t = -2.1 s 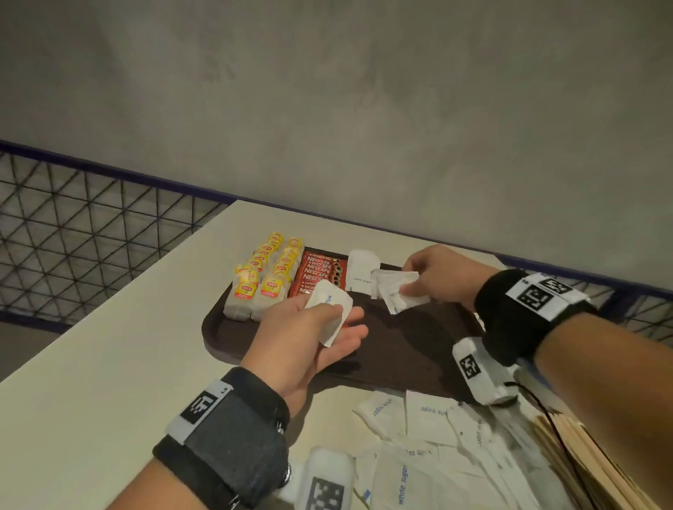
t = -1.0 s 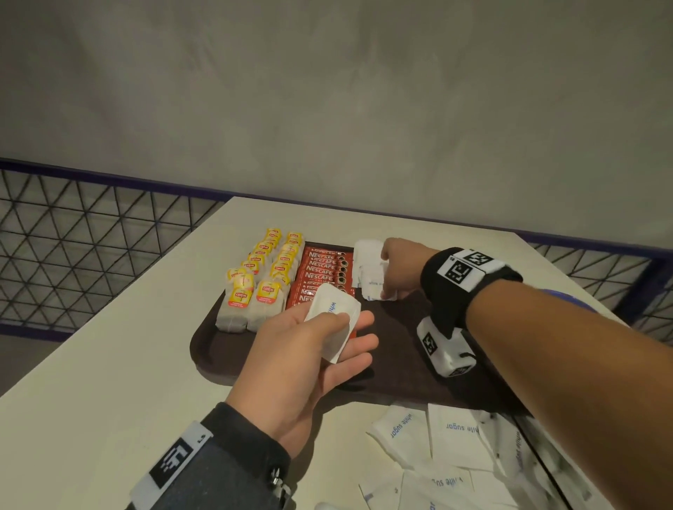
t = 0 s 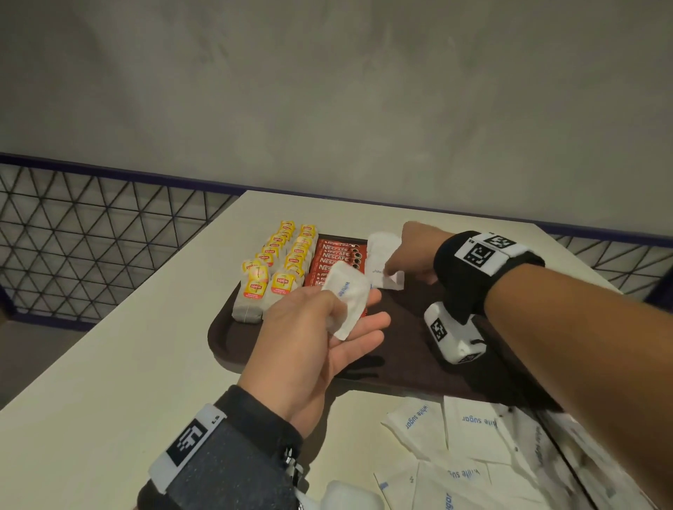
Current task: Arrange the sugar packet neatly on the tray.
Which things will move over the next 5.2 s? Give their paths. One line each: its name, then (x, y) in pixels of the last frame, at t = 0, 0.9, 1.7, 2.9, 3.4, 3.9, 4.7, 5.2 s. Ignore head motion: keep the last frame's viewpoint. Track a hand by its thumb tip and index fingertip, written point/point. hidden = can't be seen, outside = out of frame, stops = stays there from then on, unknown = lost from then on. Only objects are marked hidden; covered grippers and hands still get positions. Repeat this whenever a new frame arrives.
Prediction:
white sugar packet: (347, 298) (373, 270) (385, 259) (384, 264) (386, 276) (396, 283) (448, 316) (448, 316)
bunch of white sugar packets: (442, 484) (442, 484) (442, 484) (442, 484) (442, 484) (442, 484) (475, 486) (485, 463)
left hand: (344, 308)/(353, 277) (363, 274)/(365, 269) (358, 291)/(364, 284) (333, 268)/(353, 291) (332, 270)/(350, 295) (361, 273)/(374, 297) outside/(458, 501) outside/(510, 429)
right hand: (392, 271)/(402, 259) (375, 274)/(374, 263) (385, 256)/(388, 257) (387, 257)/(395, 269) (387, 268)/(393, 268) (398, 274)/(403, 276) outside/(531, 456) outside/(489, 448)

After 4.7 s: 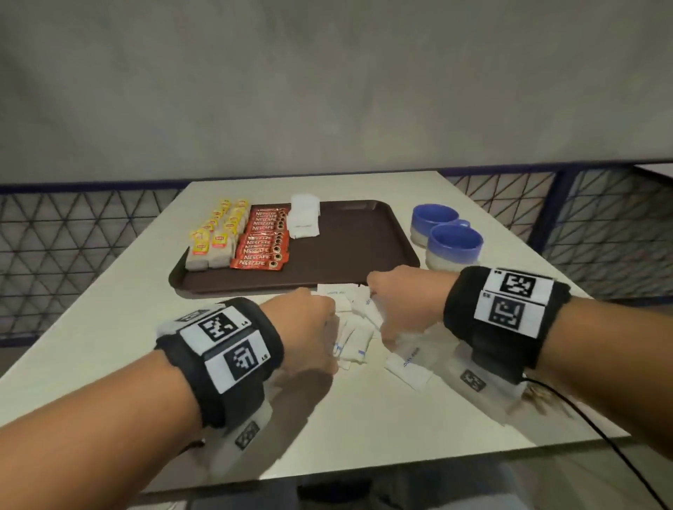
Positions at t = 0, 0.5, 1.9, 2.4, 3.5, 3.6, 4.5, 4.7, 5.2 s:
bunch of white sugar packets: (352, 331) (352, 314) (297, 232) (242, 232) (229, 236) (229, 236) (239, 232) (241, 231) (232, 231)
white sugar packet: hidden hidden hidden hidden (263, 217) (262, 215) (305, 229) (304, 228) (278, 224)
left hand: (339, 372)/(328, 330) (363, 351)/(355, 286) (304, 205)/(328, 204) (250, 225)/(261, 204) (252, 219)/(243, 212) (248, 219)/(237, 212) (244, 221)/(245, 217) (244, 216)/(243, 213) (240, 207)/(236, 209)
right hand: (386, 343)/(377, 304) (343, 320)/(340, 296) (284, 231)/(284, 207) (252, 222)/(254, 209) (266, 224)/(258, 219) (277, 216)/(265, 201) (318, 222)/(315, 219) (315, 221)/(312, 216) (260, 227)/(266, 226)

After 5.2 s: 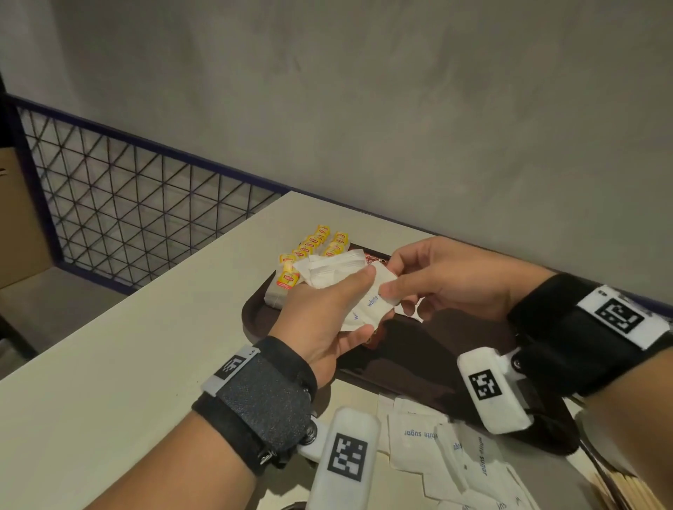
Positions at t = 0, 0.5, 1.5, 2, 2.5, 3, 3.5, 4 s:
bunch of white sugar packets: (340, 282) (340, 281) (332, 276) (336, 278) (340, 279) (347, 284) (325, 278) (326, 278)
white sugar packet: (375, 295) (367, 303) (411, 311) (405, 311) (408, 315) (408, 315) (408, 315) hidden
white sugar packet: hidden hidden hidden (367, 278) (387, 284) (395, 275) (420, 335) (404, 317)
left hand: (370, 263)/(358, 260) (376, 258)/(386, 262) (362, 285)/(345, 263) (369, 284)/(350, 261) (376, 274)/(359, 260) (385, 283)/(384, 276) (351, 266)/(346, 260) (349, 266)/(348, 260)
right hand: (383, 298)/(390, 299) (370, 291)/(371, 294) (431, 319)/(429, 313) (414, 311)/(422, 304) (400, 300)/(378, 263) (410, 275)/(405, 266) (413, 329)/(405, 318) (393, 310)/(386, 280)

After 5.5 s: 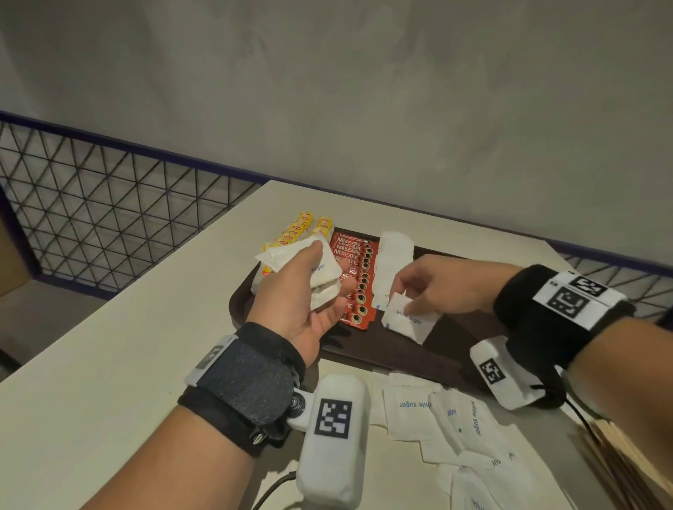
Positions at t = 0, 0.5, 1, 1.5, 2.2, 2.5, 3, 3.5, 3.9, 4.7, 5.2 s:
bunch of white sugar packets: (308, 264) (307, 263) (329, 264) (323, 267) (308, 263) (308, 262) (308, 262) (312, 266) (332, 263) stops
white sugar packet: (410, 319) (397, 302) (400, 311) (400, 311) hidden hidden hidden hidden hidden hidden hidden
white sugar packet: hidden hidden hidden (378, 248) (397, 320) (393, 318) (393, 318) (393, 317) (394, 316) stops
left hand: (321, 244)/(327, 252) (321, 243)/(324, 249) (358, 272)/(355, 256) (359, 252)/(357, 257) (330, 252)/(334, 249) (328, 251)/(328, 247) (328, 250)/(331, 246) (325, 250)/(334, 244) (349, 267)/(350, 254) (350, 260)/(339, 243) (356, 265)/(346, 240)
right hand: (402, 309)/(394, 306) (386, 294)/(382, 282) (397, 261)/(378, 249) (386, 250)/(384, 246) (388, 320)/(385, 300) (384, 312)/(387, 292) (362, 318)/(371, 322) (386, 321)/(395, 309) (385, 319)/(394, 307) (422, 270)/(407, 248) (394, 274)/(390, 259)

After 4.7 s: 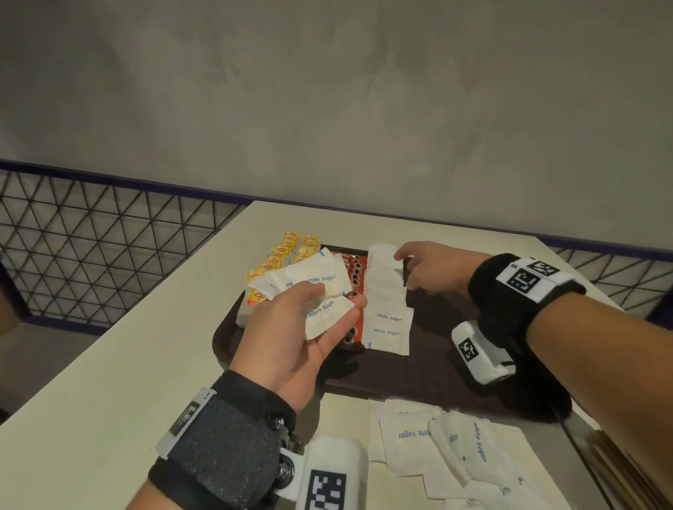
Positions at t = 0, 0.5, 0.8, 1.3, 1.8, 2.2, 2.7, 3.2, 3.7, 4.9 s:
bunch of white sugar packets: (310, 287) (315, 290) (321, 284) (325, 291) (309, 285) (296, 286) (317, 297) (306, 290) (304, 293) (318, 302)
white sugar packet: hidden hidden (350, 272) (401, 291) (394, 278) (373, 271) (386, 268) (355, 270) (359, 279) (429, 256)
left hand: (332, 286)/(321, 267) (340, 291)/(328, 264) (355, 285)/(343, 259) (345, 270)/(342, 257) (338, 277)/(320, 259) (339, 280)/(323, 256) (348, 269)/(341, 255) (345, 278)/(329, 258) (340, 280)/(328, 261) (326, 289)/(324, 269)
right hand: (412, 284)/(395, 262) (384, 290)/(379, 274) (369, 219)/(365, 230) (413, 285)/(393, 268) (396, 274)/(393, 273) (377, 267)/(380, 267) (388, 268)/(390, 268) (371, 289)/(366, 277) (374, 267)/(365, 254) (437, 257)/(435, 252)

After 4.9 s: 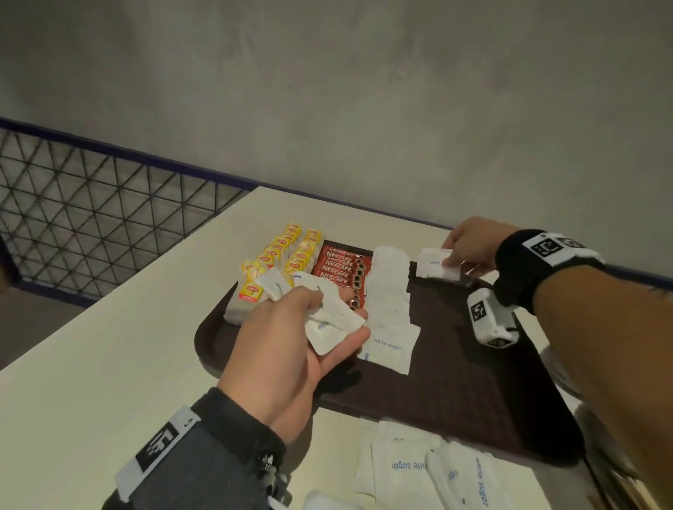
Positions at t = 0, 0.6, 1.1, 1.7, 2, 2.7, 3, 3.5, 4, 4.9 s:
bunch of white sugar packets: (316, 305) (318, 307) (321, 305) (345, 316) (384, 353) (370, 342) (377, 355) (371, 352) (364, 351) (366, 354)
white sugar packet: (439, 264) (430, 272) (425, 269) (435, 273) stops
white sugar packet: hidden hidden hidden (404, 303) (458, 358) (442, 368) (456, 365) (457, 352) (441, 376) (446, 349)
left hand: (327, 292)/(326, 269) (332, 293)/(324, 271) (333, 291)/(333, 270) (392, 316)/(377, 280) (413, 369)/(430, 326) (431, 360)/(433, 317) (427, 338)/(428, 315) (429, 354)/(417, 321) (419, 329)/(413, 317) (424, 344)/(411, 329)
right hand: (447, 266)/(445, 260) (421, 285)/(441, 277) (418, 276)/(439, 269) (464, 263)/(441, 277) (457, 356)/(445, 358) (445, 369)/(433, 352) (450, 362)/(447, 355) (458, 352)/(440, 345) (440, 372)/(425, 359) (472, 347)/(455, 342)

